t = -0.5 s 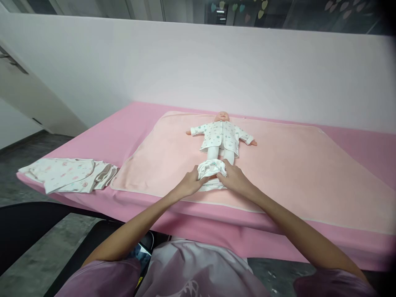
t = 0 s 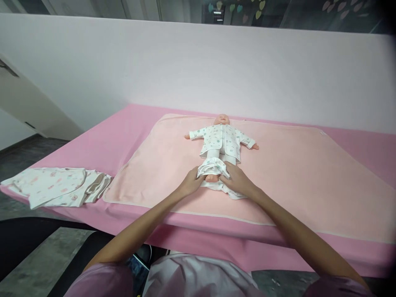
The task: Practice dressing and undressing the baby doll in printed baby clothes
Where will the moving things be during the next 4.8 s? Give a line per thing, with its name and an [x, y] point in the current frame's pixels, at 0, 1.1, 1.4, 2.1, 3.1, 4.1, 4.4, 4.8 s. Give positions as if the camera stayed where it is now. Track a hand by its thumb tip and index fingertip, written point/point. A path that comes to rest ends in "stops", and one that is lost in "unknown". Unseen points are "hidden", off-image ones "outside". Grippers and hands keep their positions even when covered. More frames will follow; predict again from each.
white printed baby pants: [214, 171] [227, 179] [227, 180] [227, 180] [227, 184] [223, 182] [230, 180] [227, 176]
baby doll: [221, 144] [224, 137] [223, 139] [226, 139] [226, 138] [222, 136] [223, 138] [224, 139]
left hand: [207, 173]/[209, 173] [232, 163]/[233, 162] [235, 168]/[236, 165] [234, 167]/[235, 166] [229, 173]/[230, 171] [231, 159]/[231, 168] [226, 175]/[224, 175] [221, 176]/[228, 173]
right hand: [221, 174]/[218, 171] [234, 180]/[228, 175] [234, 165]/[233, 163] [239, 173]/[231, 167] [236, 169]/[233, 169] [234, 177]/[225, 174] [240, 164]/[232, 170] [237, 172]/[229, 175]

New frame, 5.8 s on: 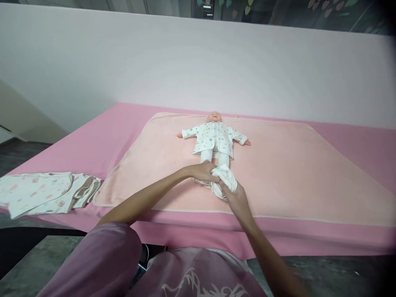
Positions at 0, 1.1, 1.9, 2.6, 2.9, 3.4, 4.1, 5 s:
white printed baby pants: [223, 180] [219, 172] [215, 180] [216, 182] [215, 181] [216, 170] [215, 158] [215, 155]
white printed baby shirt: [214, 137] [214, 137] [213, 136] [212, 116] stops
left hand: [221, 182]/[214, 181] [218, 172]/[220, 166] [177, 139]/[177, 145] [213, 174]/[213, 173] [213, 168]/[213, 168] [205, 149]/[202, 151] [203, 134]/[200, 142] [204, 127]/[204, 135]
right hand: [222, 182]/[221, 179] [230, 174]/[230, 169] [252, 150]/[255, 156] [221, 173]/[220, 175] [222, 180]/[222, 176] [229, 152]/[233, 157] [228, 136]/[223, 144] [227, 128]/[222, 133]

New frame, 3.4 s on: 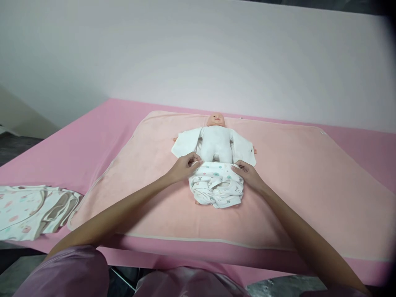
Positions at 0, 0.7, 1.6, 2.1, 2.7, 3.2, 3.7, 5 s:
white printed baby pants: [216, 183] [216, 169] [216, 165] [215, 164] [215, 165] [214, 161] [215, 155] [215, 160]
left hand: [204, 163]/[201, 163] [202, 143]/[199, 151] [204, 134]/[203, 142] [207, 132]/[202, 139] [209, 132]/[205, 135] [209, 126]/[206, 129] [202, 193]/[195, 186] [213, 191]/[214, 189]
right hand: [232, 166]/[237, 171] [233, 146]/[225, 153] [230, 136]/[225, 140] [228, 133]/[231, 141] [224, 133]/[228, 139] [222, 124]/[225, 128] [215, 189]/[210, 187] [229, 203]/[233, 200]

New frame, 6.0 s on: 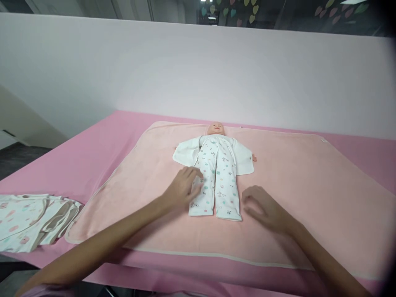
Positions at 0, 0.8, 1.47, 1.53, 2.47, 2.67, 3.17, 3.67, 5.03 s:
white printed baby pants: [216, 173] [215, 179] [217, 181] [217, 181] [216, 183] [216, 183] [216, 183] [219, 180] [218, 184]
white printed baby shirt: [192, 151] [192, 151] [192, 151] [192, 151] [192, 149] [192, 150] [217, 149] [217, 146] [217, 150]
left hand: [201, 182]/[203, 178] [203, 145]/[204, 144] [204, 149]/[203, 141] [204, 147]/[203, 140] [180, 157]/[171, 156] [180, 154]/[174, 158] [195, 166]/[195, 157] unknown
right hand: [246, 203]/[244, 200] [230, 146]/[230, 146] [230, 149]/[230, 144] [231, 147]/[232, 143] [252, 171]/[257, 171] [246, 165]/[254, 171] [236, 171]/[237, 165] [233, 170]/[233, 176] [230, 176]/[229, 181]

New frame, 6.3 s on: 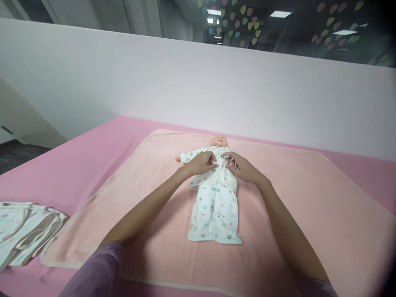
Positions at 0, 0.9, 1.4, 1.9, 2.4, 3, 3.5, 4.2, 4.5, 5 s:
left hand: [217, 165]/[215, 163] [219, 166]/[217, 168] [220, 166]/[218, 168] [219, 164]/[216, 169] [221, 167]/[217, 170] [217, 167]/[215, 168] [219, 159]/[215, 155] [218, 156]/[216, 159] stops
right hand: [228, 165]/[223, 160] [230, 164]/[225, 166] [223, 166]/[224, 163] [223, 167]/[220, 166] [221, 168]/[220, 168] [220, 168]/[221, 168] [226, 160]/[220, 154] [221, 154]/[224, 152] [222, 155]/[222, 155] [221, 155]/[223, 155]

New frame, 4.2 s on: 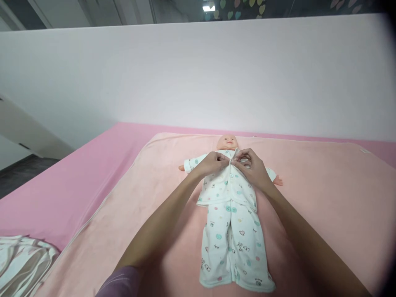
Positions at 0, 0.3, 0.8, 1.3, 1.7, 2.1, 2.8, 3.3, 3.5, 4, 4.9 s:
left hand: [230, 164]/[228, 167] [231, 164]/[229, 167] [232, 163]/[226, 167] [232, 162]/[226, 168] [231, 162]/[225, 166] [227, 153]/[228, 149] [230, 148]/[230, 152] [230, 152]/[228, 153] [229, 152]/[227, 152] [229, 154]/[225, 149] [230, 154]/[229, 155]
right hand: [234, 161]/[237, 158] [235, 163]/[235, 161] [234, 162]/[236, 162] [233, 164]/[233, 162] [234, 164]/[234, 166] [238, 156]/[235, 149] [231, 150]/[234, 148] [234, 153]/[234, 150] [234, 153]/[234, 150] [233, 155]/[232, 152] [232, 156]/[233, 152]

